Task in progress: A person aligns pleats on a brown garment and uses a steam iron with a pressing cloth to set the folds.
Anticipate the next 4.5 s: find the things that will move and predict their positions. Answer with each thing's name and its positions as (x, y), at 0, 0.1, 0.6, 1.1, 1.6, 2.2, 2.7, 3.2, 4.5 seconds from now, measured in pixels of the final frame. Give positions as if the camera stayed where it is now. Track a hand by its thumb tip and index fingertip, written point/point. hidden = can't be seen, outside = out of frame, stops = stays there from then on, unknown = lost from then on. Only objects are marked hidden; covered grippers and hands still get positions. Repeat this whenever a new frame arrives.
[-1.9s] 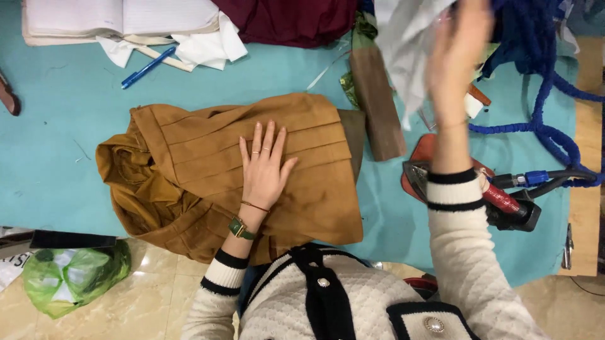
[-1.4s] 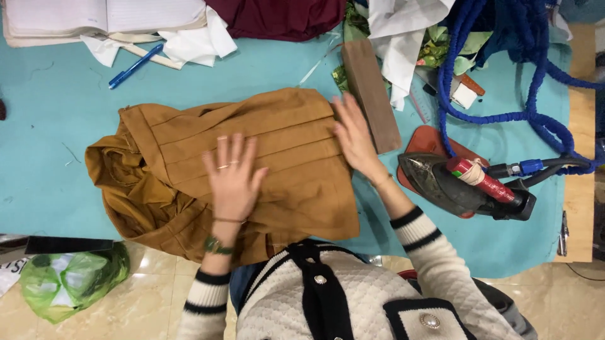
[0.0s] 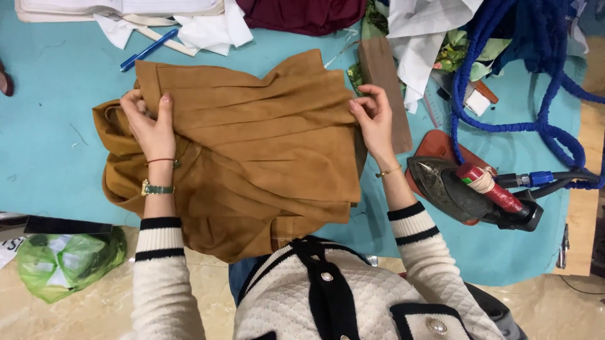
left hand: (166, 95)/(142, 93) (168, 95)/(137, 89) (267, 130)/(269, 119) (245, 122)/(248, 124) (246, 127)/(254, 120) (251, 142)/(252, 126) (244, 145)/(245, 146) (242, 139)/(245, 141) (274, 140)/(276, 134)
right hand: (353, 102)/(361, 87) (350, 111)/(360, 90) (345, 120)/(342, 91) (347, 114)/(344, 112) (345, 123)/(344, 107) (347, 135)/(344, 121) (346, 153)/(349, 139) (347, 137)/(354, 126) (339, 134)/(338, 119)

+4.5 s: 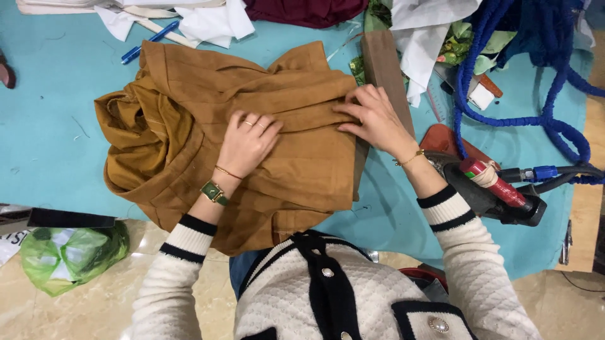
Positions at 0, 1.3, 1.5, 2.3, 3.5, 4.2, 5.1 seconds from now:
olive-gray pressing pad: (361, 156) (361, 156) (361, 156) (361, 156) (361, 156) (363, 139) (370, 121)
left hand: (274, 133)/(276, 127) (256, 132)/(262, 119) (314, 137)/(315, 114) (313, 127)/(325, 112) (296, 133)/(295, 97) (313, 99)/(320, 77) (288, 139)/(282, 105)
right hand: (340, 127)/(340, 112) (352, 123)/(348, 112) (352, 122)/(348, 107) (362, 111)/(352, 108) (368, 78)/(354, 68) (360, 140)/(372, 133) (371, 118)/(376, 103)

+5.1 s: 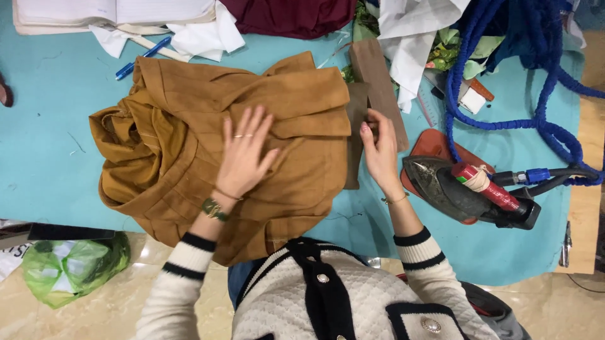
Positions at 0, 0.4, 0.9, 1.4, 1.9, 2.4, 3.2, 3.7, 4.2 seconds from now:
left hand: (279, 151)/(273, 117) (208, 156)/(199, 135) (204, 146)/(193, 153) (318, 182)/(318, 159) (328, 177)/(326, 170) (316, 144)/(320, 113) (307, 147)/(301, 110) (270, 154)/(259, 122) (280, 158)/(273, 157)
right hand: (361, 127)/(366, 112) (345, 142)/(351, 133) (340, 149)/(349, 149) (329, 114)/(325, 99) (337, 106)/(330, 103) (341, 130)/(339, 122) (321, 131)/(322, 98) (343, 137)/(344, 106) (336, 167)/(338, 140)

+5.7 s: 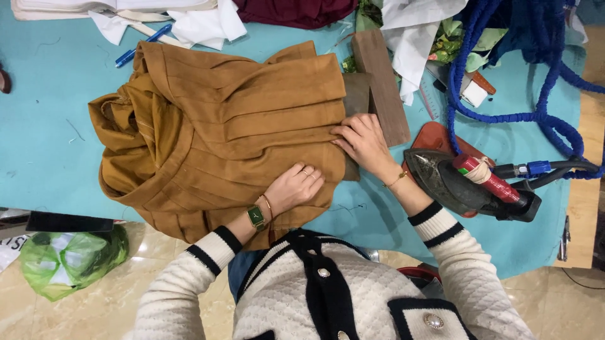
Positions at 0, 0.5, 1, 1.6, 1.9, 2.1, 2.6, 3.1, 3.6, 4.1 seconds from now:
brown pleated skirt: (226, 144) (224, 144) (227, 148) (228, 148) (226, 147) (226, 146) (226, 144) (227, 138) (231, 128) (191, 136)
left hand: (322, 180)/(320, 178) (314, 171)/(307, 165) (196, 138)/(177, 138) (161, 143)/(154, 150) (161, 148)/(150, 153) (179, 140)/(152, 131) (335, 135)/(336, 105) (328, 122)/(329, 102) (330, 117)/(334, 98) (261, 123)/(251, 93)
right hand: (333, 140)/(334, 131) (333, 140)/(333, 131) (334, 140)/(330, 132) (335, 137)/(333, 133) (337, 138)/(331, 136) (342, 155)/(334, 142) (357, 154)/(350, 134) (338, 109)/(348, 106) (340, 111)/(343, 90) (343, 110)/(338, 92)

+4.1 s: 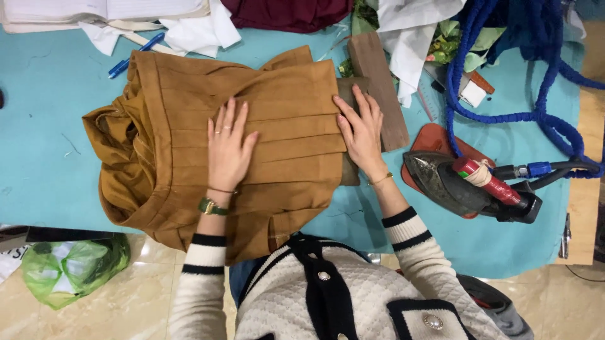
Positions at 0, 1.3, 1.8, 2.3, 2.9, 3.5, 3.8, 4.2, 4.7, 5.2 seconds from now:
white pressing cloth: (410, 29) (410, 36) hidden hidden (334, 135) stops
steam iron with red handle: (471, 188) (471, 188) (471, 188) (471, 188) (471, 188) (471, 188) (471, 188) (471, 188) (471, 188) (457, 191)
left hand: (259, 131)/(247, 102) (335, 138)/(334, 107) (335, 138)/(333, 108) (331, 143)/(323, 127) (318, 139)/(318, 120) (299, 135)/(301, 111) (307, 134)/(307, 104) (262, 136)/(240, 109) (329, 152)/(326, 119) (327, 150)/(321, 115)
right hand: (342, 116)/(336, 98) (443, 2)/(450, 20) unknown

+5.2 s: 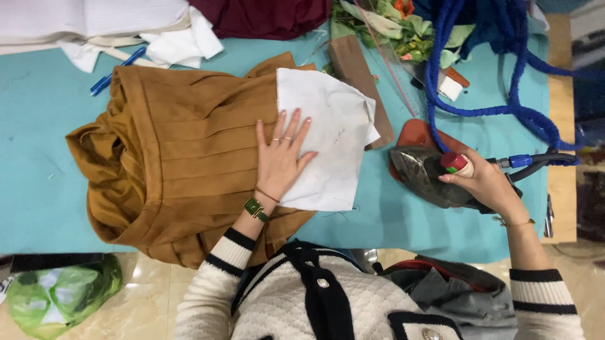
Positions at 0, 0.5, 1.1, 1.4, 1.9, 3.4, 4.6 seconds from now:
steam iron with red handle: (446, 178) (332, 163) (270, 175) (266, 168) (271, 183) (321, 168) (305, 174)
left hand: (319, 150)/(309, 117) (299, 146)/(283, 116) (288, 155)/(268, 127) (297, 200)/(294, 169) (306, 215)/(304, 202) (307, 218)/(303, 208) (306, 220)/(303, 210)
right hand: (442, 177)/(448, 144) (350, 124)/(373, 119) (325, 134)/(349, 120) (324, 133)/(348, 112) (321, 146)/(339, 120) (332, 141)/(347, 114) (320, 123)/(336, 96)

